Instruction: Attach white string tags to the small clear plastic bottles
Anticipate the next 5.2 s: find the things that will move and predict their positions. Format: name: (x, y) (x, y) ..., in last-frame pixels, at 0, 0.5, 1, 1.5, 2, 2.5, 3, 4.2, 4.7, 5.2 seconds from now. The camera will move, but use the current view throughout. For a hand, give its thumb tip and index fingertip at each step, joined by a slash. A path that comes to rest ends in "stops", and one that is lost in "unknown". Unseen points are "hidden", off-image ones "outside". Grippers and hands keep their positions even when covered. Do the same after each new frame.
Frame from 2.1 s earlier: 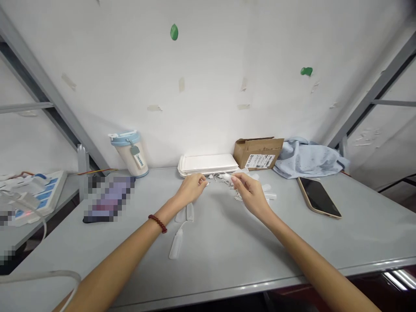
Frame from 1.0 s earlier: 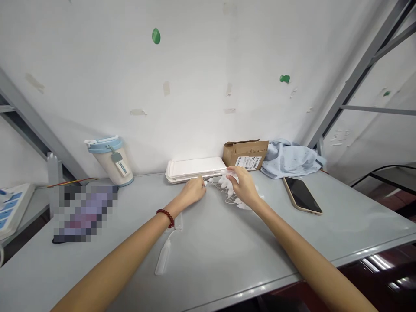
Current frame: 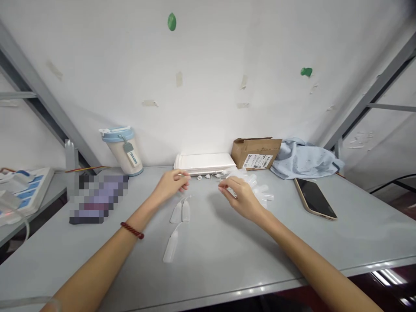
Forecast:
small clear plastic bottle: (186, 211) (185, 209) (200, 202) (199, 199) (201, 199) (205, 199) (206, 196) stops
small white bottle cap: (187, 175) (178, 173) (182, 179) (195, 188) (196, 190) (198, 195) (199, 192) (201, 194) stops
left hand: (193, 177)/(191, 178) (181, 174)/(180, 169) (185, 179)/(186, 181) (197, 186)/(194, 185) (199, 190)/(198, 188) (199, 195)/(194, 192) (200, 190)/(202, 196) (203, 193)/(204, 204) (205, 198)/(205, 199) (203, 193)/(204, 201)
right hand: (221, 187)/(218, 189) (191, 225)/(183, 214) (199, 215)/(197, 210) (207, 207)/(198, 205) (211, 207)/(201, 208) (213, 204)/(204, 205) (214, 203)/(206, 206) (214, 190)/(213, 194) (215, 187)/(214, 198) (214, 198)/(207, 193)

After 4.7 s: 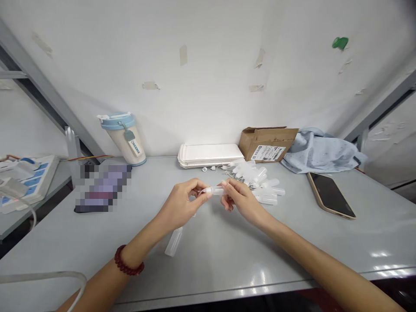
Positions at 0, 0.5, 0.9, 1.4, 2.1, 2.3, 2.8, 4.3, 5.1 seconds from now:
small clear plastic bottle: (217, 191) (216, 191) (215, 189) (217, 194) (217, 195) (217, 197) (217, 195) (218, 192) (249, 170)
small white bottle cap: (208, 190) (208, 191) (209, 189) (210, 193) (209, 196) (210, 198) (210, 195) (211, 193) hidden
left hand: (212, 193)/(211, 194) (209, 188)/(210, 196) (210, 186)/(210, 195) (213, 193)/(212, 208) (213, 193)/(208, 213) (214, 196)/(206, 215) (213, 194)/(207, 213) (215, 193)/(206, 207) (197, 182)/(198, 188)
right hand: (222, 182)/(220, 193) (221, 194)/(214, 188) (223, 191)/(216, 186) (223, 195)/(215, 191) (222, 197)/(213, 193) (221, 196)/(216, 198) (222, 193)/(217, 196) (220, 194)/(218, 190) (256, 169)/(245, 166)

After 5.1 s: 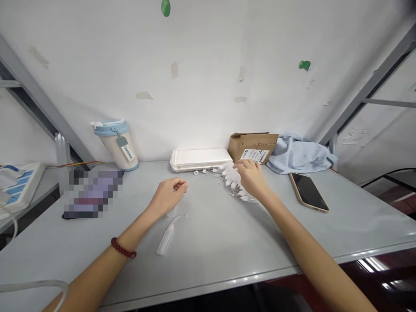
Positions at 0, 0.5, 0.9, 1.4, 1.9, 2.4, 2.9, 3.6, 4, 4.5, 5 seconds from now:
small clear plastic bottle: (165, 240) (165, 240) (165, 240) (165, 240) (166, 239) (175, 234) (196, 202) (195, 194) (198, 192) (203, 186) (205, 186)
small white bottle cap: (196, 172) (197, 171) (198, 170) (197, 171) (184, 180) (187, 181) (190, 181) (192, 183) (193, 184) (194, 184) (196, 184)
left hand: (188, 182)/(189, 188) (197, 170)/(201, 167) (198, 171)/(198, 169) (196, 172)/(199, 169) (187, 181)/(184, 176) (192, 183)/(188, 179) (195, 182)/(193, 180) (196, 183)/(194, 183) (195, 182)/(193, 185) (199, 187)/(189, 185) (197, 178)/(196, 189)
right hand: (243, 169)/(234, 167) (242, 174)/(229, 170) (228, 182)/(216, 180) (217, 194)/(205, 194) (172, 267)/(163, 241) (175, 256)/(170, 239) (195, 214)/(194, 207) (206, 203)/(197, 203) (207, 199)/(200, 199) (211, 189)/(204, 194) (210, 186)/(206, 188)

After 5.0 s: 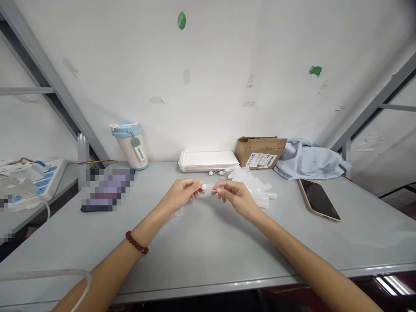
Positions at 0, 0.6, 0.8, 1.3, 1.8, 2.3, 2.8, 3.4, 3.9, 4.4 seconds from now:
small clear plastic bottle: (212, 189) (212, 190) (212, 189) (212, 189) (214, 189) (213, 191) (212, 193) (213, 194) (213, 194) (216, 197)
small white bottle cap: (204, 186) (205, 189) (203, 189) (204, 189) (206, 189) (207, 190) (206, 192) (206, 193) (208, 194) (211, 196)
left hand: (204, 181)/(204, 191) (208, 189)/(209, 189) (205, 182)/(205, 197) (208, 188)/(205, 197) (209, 185)/(207, 199) (208, 184)/(207, 200) (209, 187)/(204, 201) (212, 195)/(211, 201) (209, 189)/(208, 205) (213, 193)/(206, 210)
right hand: (217, 189)/(213, 191) (218, 186)/(214, 187) (217, 187)/(213, 186) (217, 187)/(215, 189) (219, 183)/(218, 192) (216, 190)/(211, 189) (217, 190)/(212, 194) (217, 188)/(223, 201) (218, 189)/(216, 199) (215, 188)/(227, 201)

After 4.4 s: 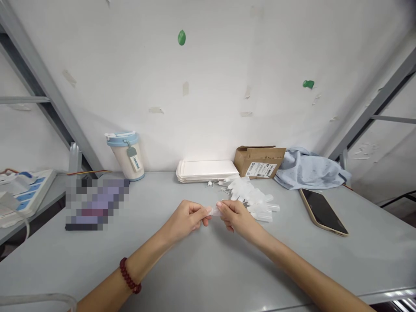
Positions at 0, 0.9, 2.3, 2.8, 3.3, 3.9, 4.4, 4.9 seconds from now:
small clear plastic bottle: (216, 211) (242, 181) (246, 182) (246, 185) (242, 185) hidden hidden hidden
small clear plastic bottle: hidden hidden (177, 222) (177, 222) (177, 222) (177, 222) (178, 222) (202, 204)
small white bottle cap: (209, 184) (209, 184) (210, 188) (187, 190) (188, 189) (185, 186) (183, 186) (189, 191)
left hand: (214, 207)/(206, 227) (199, 192)/(200, 195) (208, 190)/(205, 193) (189, 190)/(185, 195) (193, 190)/(189, 194) (188, 184)/(184, 190) (189, 186)/(184, 189) (193, 191)/(190, 196)
right hand: (216, 202)/(228, 216) (245, 177)/(241, 184) (245, 180)/(241, 178) (247, 182)/(241, 180) (245, 183)/(238, 181) (194, 228)/(189, 218) (172, 239)/(176, 230) (203, 218)/(200, 217)

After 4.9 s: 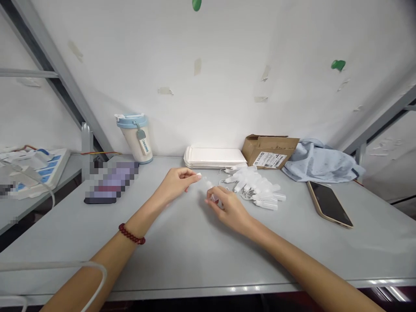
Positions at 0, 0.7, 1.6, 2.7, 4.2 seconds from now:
small clear plastic bottle: (209, 189) (213, 186) (217, 188) (218, 183) (215, 186)
small white bottle cap: (199, 175) (204, 182) (210, 186) stops
left hand: (202, 176)/(198, 181) (208, 185)/(207, 186) (214, 189)/(212, 191) (211, 184)/(210, 187) (213, 180)/(207, 196)
right hand: (210, 202)/(208, 201) (221, 194)/(225, 192) (226, 192)/(228, 189) (217, 189)/(216, 181) (218, 186)/(214, 189)

